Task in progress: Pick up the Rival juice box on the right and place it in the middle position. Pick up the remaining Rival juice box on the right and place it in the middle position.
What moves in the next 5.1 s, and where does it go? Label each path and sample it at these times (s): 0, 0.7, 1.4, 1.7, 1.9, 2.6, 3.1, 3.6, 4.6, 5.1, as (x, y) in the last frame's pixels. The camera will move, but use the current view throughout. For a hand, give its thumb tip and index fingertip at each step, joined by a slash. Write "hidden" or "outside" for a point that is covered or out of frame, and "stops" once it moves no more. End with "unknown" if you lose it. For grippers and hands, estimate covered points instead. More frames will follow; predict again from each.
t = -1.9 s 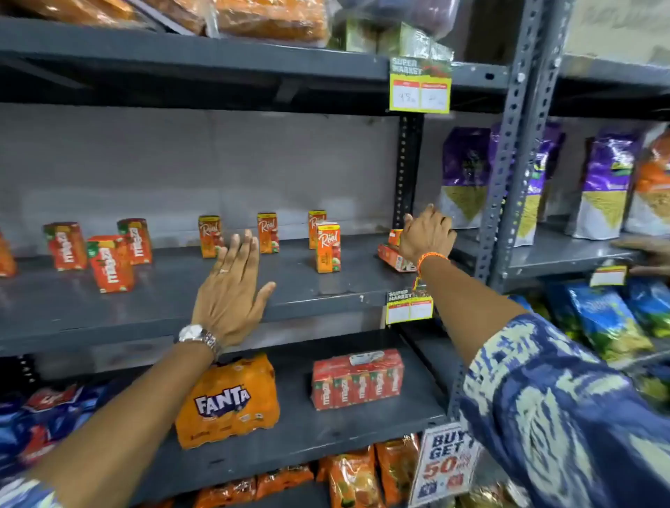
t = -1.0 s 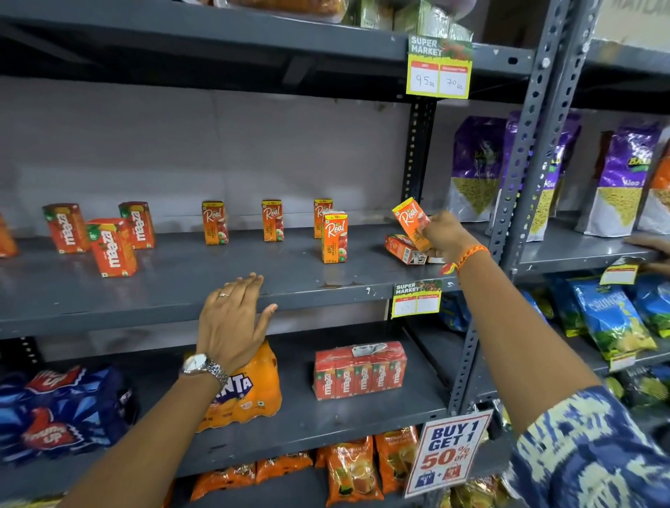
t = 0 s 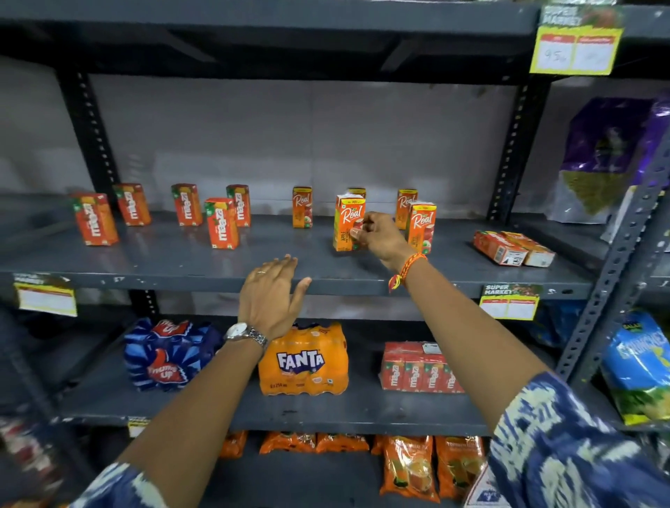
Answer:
red Maaza juice box: (498, 248) (498, 248) (498, 248) (498, 248) (492, 248) (492, 250) (490, 222) (421, 206) (147, 216) (153, 223)
left hand: (306, 278)/(291, 264) (307, 278)/(292, 261) (390, 286)/(374, 263) (387, 287)/(372, 266) (387, 288)/(372, 265) (389, 290)/(373, 266) (389, 288)/(373, 264) (329, 287)/(313, 263) (117, 280)/(111, 264) (117, 278)/(114, 262)
right hand: (351, 234)/(353, 225) (359, 235)/(363, 224) (518, 234)/(527, 241) (496, 242)/(522, 235) (489, 243)/(511, 237) (493, 255)/(502, 251) (488, 250)/(483, 238) (413, 236)/(414, 223) (159, 238)/(163, 228) (160, 240)/(174, 226)

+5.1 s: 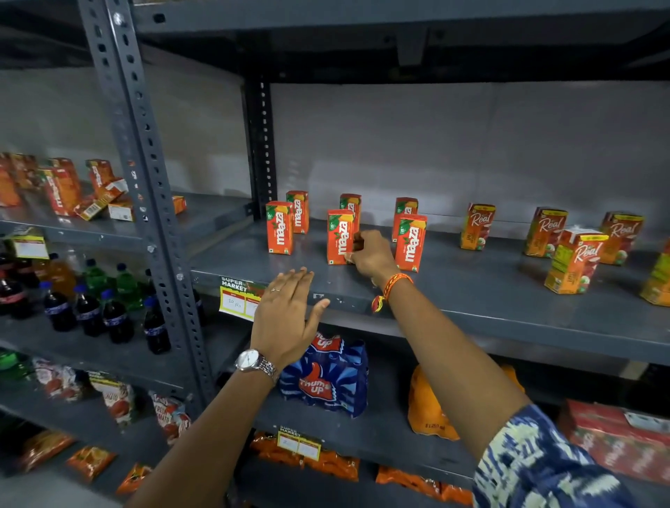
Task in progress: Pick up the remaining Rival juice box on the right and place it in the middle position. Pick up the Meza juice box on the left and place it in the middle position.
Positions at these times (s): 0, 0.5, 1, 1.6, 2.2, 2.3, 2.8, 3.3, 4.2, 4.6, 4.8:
orange Real juice box: outside outside outside outside outside outside outside outside (516, 254) (512, 254) (507, 254)
left hand: (324, 296)/(308, 276) (349, 300)/(326, 275) (493, 324)/(466, 295) (653, 355)/(618, 320) (645, 353)/(618, 319) (646, 353)/(618, 319) (658, 356)/(622, 320) (554, 332)/(528, 304) (514, 296)/(503, 291) (508, 277)/(491, 252) (508, 274)/(493, 254)
right hand: (344, 255)/(352, 241) (391, 234)/(381, 213) (565, 223)/(554, 194) outside outside outside outside outside (524, 277)/(526, 263) (581, 280)/(616, 249) (575, 278)/(574, 256)

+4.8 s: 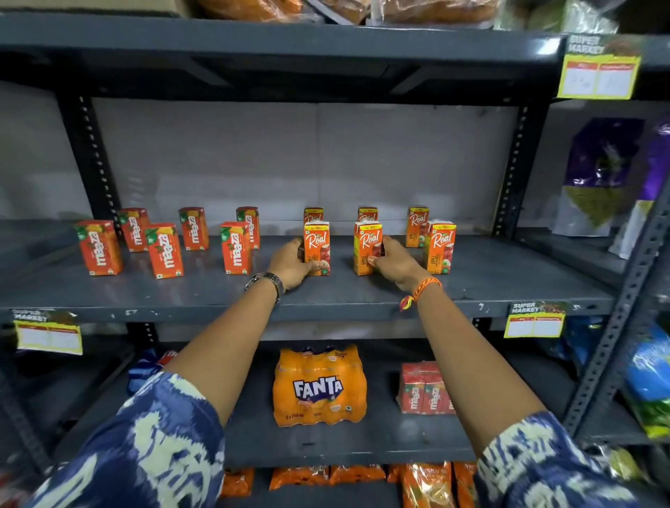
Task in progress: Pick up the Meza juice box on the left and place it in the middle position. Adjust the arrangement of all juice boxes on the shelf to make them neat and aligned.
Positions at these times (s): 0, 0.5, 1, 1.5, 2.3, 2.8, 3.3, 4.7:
left hand: (321, 266)/(313, 250) (317, 265)/(307, 252) (316, 263)/(306, 251) (332, 289)/(321, 275) (344, 308)/(330, 290) (338, 310)/(329, 287) (181, 287)/(177, 272) (171, 268)/(171, 259)
right hand: (370, 261)/(372, 244) (375, 258)/(379, 245) (374, 259)/(381, 245) (414, 258)/(420, 236) (441, 257)/(443, 244) (447, 246)/(474, 207) (263, 256)/(273, 219) (231, 261)/(246, 247)

